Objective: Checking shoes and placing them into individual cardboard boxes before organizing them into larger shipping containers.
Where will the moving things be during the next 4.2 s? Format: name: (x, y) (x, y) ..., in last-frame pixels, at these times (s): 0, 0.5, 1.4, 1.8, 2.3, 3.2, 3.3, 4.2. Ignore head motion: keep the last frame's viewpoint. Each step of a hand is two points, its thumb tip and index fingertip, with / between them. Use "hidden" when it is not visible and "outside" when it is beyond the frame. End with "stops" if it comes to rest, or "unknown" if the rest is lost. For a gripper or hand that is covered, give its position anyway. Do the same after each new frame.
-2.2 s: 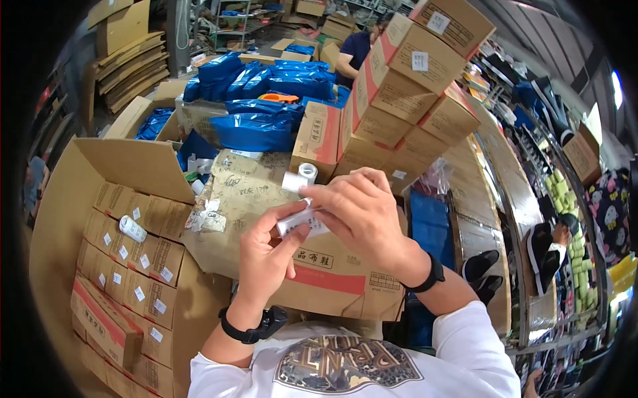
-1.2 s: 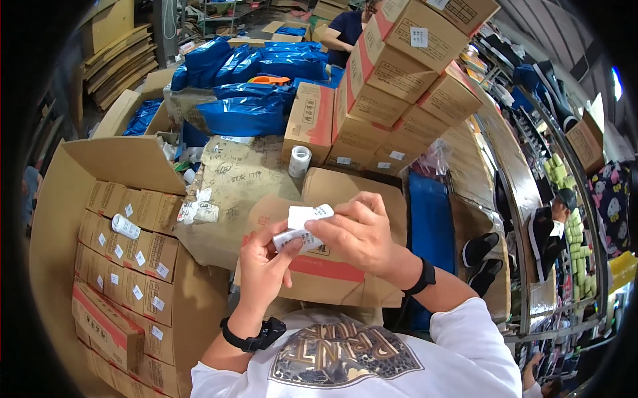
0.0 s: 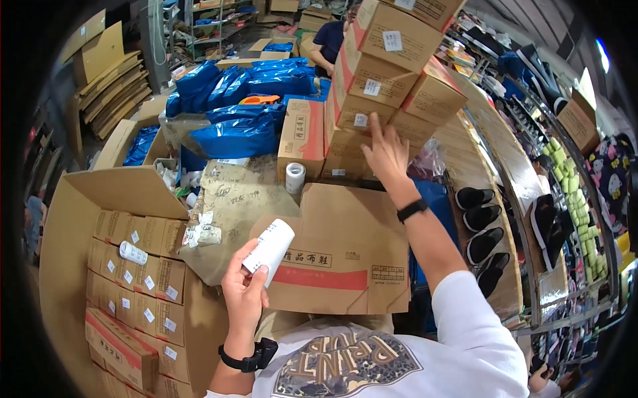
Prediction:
white label roll: (269, 251) (279, 241) (275, 259) (306, 249) (343, 175) stops
small white sticker: hidden (285, 253) (354, 149) stops
brown shoe box with red stripe: (339, 254) (339, 254) (339, 254) (339, 254) (339, 254) (346, 257) (349, 252) (353, 255)
left hand: (263, 268)/(255, 242) (283, 255)/(277, 230) (262, 266)/(262, 252) (292, 256)/(291, 241) (262, 266)/(254, 247) (223, 257)/(232, 235) (210, 251)/(220, 228) (277, 237)/(294, 206)
right hand: (360, 150)/(366, 125) (291, 250)/(288, 243) (355, 164)/(359, 156) (339, 248)/(337, 233) (351, 181)/(348, 175) (422, 267)/(420, 268) (433, 258)/(429, 263) (396, 232)/(397, 209)

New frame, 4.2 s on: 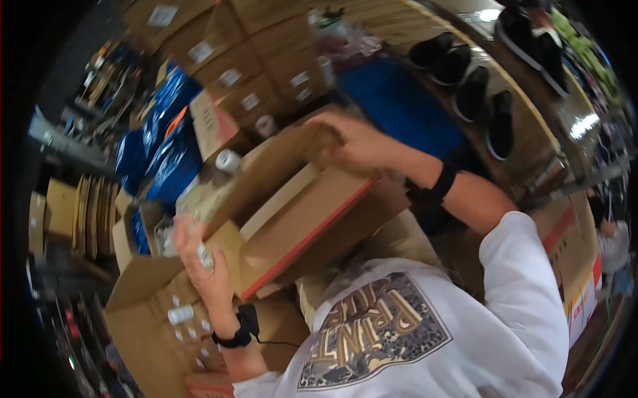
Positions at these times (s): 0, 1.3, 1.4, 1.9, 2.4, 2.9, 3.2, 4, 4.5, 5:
brown shoe box with red stripe: (294, 209) (266, 193) (267, 195) (215, 240) (215, 240) (261, 217) (259, 214) (205, 311) outside outside
brown shoe box with red stripe: (349, 224) (349, 224) (349, 224) (349, 224) (349, 224) (349, 224) (349, 224) (349, 224) (349, 224) (293, 217)
pair of black slip-on shoes: (485, 109) (468, 101) (473, 122) (303, 179) (259, 204) (280, 219) hidden hidden hidden hidden
left hand: (218, 246)/(199, 219) (267, 259)/(246, 240) (306, 258)/(287, 225) (247, 239)/(232, 205) (236, 270)/(217, 240) (199, 249)/(199, 237) (259, 258)/(225, 207) (203, 347)/(208, 327) outside (268, 259)/(251, 238)
right hand: (326, 151)/(309, 128) (485, 84)/(465, 81) (466, 114)/(445, 109) (407, 172)/(375, 166) (314, 186)/(301, 175) (313, 126)/(301, 109) (322, 188)/(288, 152) (259, 236)/(227, 176) (277, 277)/(255, 278) (405, 184)/(356, 149)

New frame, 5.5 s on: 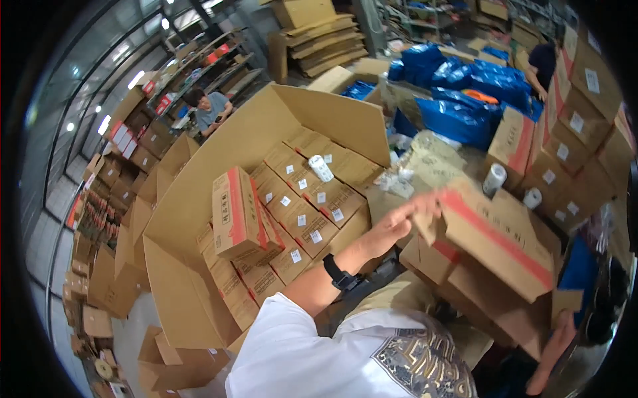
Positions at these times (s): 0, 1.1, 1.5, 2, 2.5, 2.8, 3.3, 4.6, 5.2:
brown shoe box with red stripe: (493, 264) (517, 259) (514, 264) (512, 271) (495, 217) (484, 208) (517, 234) (487, 235) (491, 244)
pair of black slip-on shoes: hidden hidden hidden hidden (562, 393) (573, 374) (571, 371) (490, 246) hidden
left hand: (411, 238)/(440, 204) (462, 194)/(487, 184) (482, 219)/(497, 215) (479, 235)/(494, 177) (459, 244)/(461, 235) (450, 243)/(452, 235) (492, 293)/(507, 267) (425, 180)/(419, 156) (440, 247)/(477, 209)
right hand: (563, 315)/(562, 305) (548, 255)/(563, 232) (554, 252)/(556, 235) (540, 284)/(550, 271) unknown

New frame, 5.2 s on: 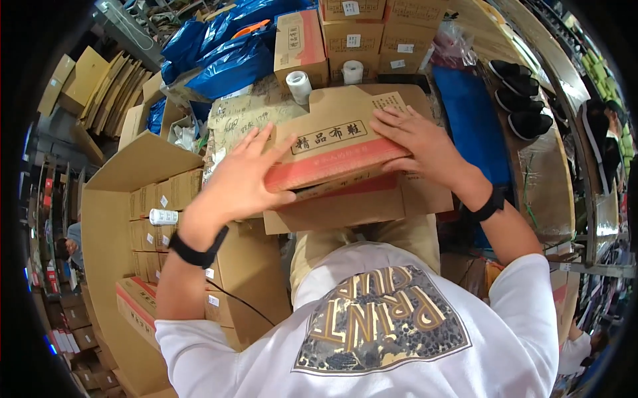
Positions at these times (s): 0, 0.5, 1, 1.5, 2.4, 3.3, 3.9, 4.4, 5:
brown shoe box with red stripe: (334, 149) (326, 152) (108, 300) hidden hidden hidden hidden hidden (128, 320)
brown shoe box with red stripe: (364, 204) (364, 204) (364, 204) (348, 158) (367, 152) (348, 167) (304, 110) (304, 129) (311, 126)
pair of black slip-on shoes: (524, 113) (524, 113) (524, 113) (524, 113) (524, 113) (524, 113) (524, 113) (515, 123) (488, 134)
left hand: (284, 199)/(288, 135) (241, 172)/(238, 161) (141, 364)/(144, 341) (196, 333)/(180, 325) (176, 180)/(190, 145) (253, 165)/(266, 147) (270, 174)/(260, 154) (295, 187)/(290, 189) (422, 138)/(417, 119)
right hand: (389, 162)/(376, 119) (416, 147)/(425, 106) (316, 177)/(283, 141) (418, 180)/(405, 146) (467, 127)/(463, 128) (394, 120)/(394, 85) (481, 84)/(487, 66) (518, 105)/(525, 113) (468, 153)/(460, 129)

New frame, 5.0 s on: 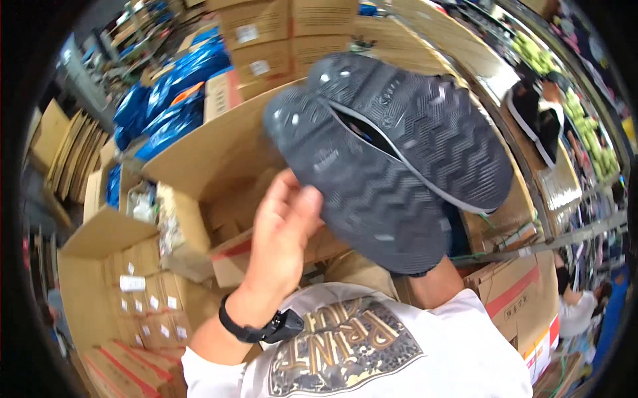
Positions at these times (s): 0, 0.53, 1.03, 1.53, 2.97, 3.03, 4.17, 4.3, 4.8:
brown shoe box with red stripe: (234, 189) (234, 189) (230, 191) (239, 189) (275, 181) (290, 171) outside stops
pair of black slip-on shoes: (394, 159) (234, 195) (257, 206) (257, 206) hidden hidden hidden hidden hidden
pair of black slip-on shoes: (438, 88) (438, 88) (438, 88) (438, 88) (438, 88) (438, 88) (438, 88) (431, 89) (412, 101)
left hand: (310, 189)/(313, 169) (226, 244)/(232, 220) (174, 231)/(184, 221) (198, 221)/(183, 209) (233, 236)/(214, 213) (230, 235)/(218, 203) (250, 240)/(235, 209) (257, 249)/(238, 218) (241, 260)/(223, 228)
right hand: (374, 185)/(368, 163) (277, 174)/(265, 170) (290, 139)/(276, 141) (285, 157)/(304, 125) (353, 154)/(348, 134) (377, 143)/(373, 117) (402, 93)/(408, 91) (431, 97)/(448, 93) (421, 87)/(412, 93)

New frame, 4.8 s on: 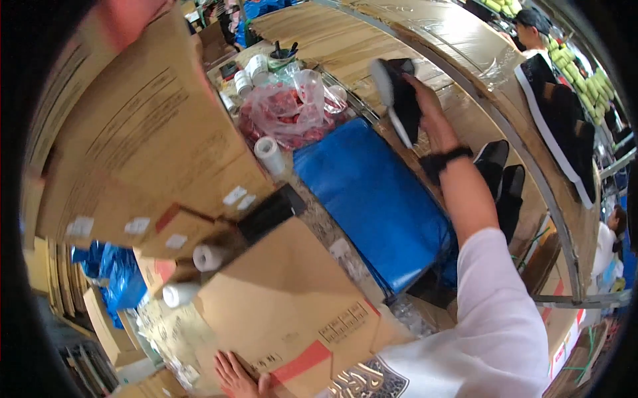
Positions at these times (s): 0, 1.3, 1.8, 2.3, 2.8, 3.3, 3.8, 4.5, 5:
brown shoe box with red stripe: (289, 313) (289, 313) (289, 314) (288, 332) (257, 345) (268, 372) outside (270, 357) outside
pair of black slip-on shoes: (399, 99) (515, 198) (536, 224) (536, 224) (536, 224) (536, 224) (536, 224) (521, 201) outside
left hand: (259, 372)/(227, 354) (264, 351)/(232, 334) (258, 375)/(239, 355) (234, 378)/(219, 357) (221, 376)/(190, 353) (211, 393)/(188, 384) outside/(180, 393) (258, 387)/(253, 379) outside
right hand: (405, 74)/(393, 83) (519, 168)/(537, 150) (369, 322)/(326, 293) (364, 358)/(373, 346) (261, 355)/(262, 340) (293, 317)/(263, 286) outside (526, 178)/(531, 169) (422, 396)/(426, 358)

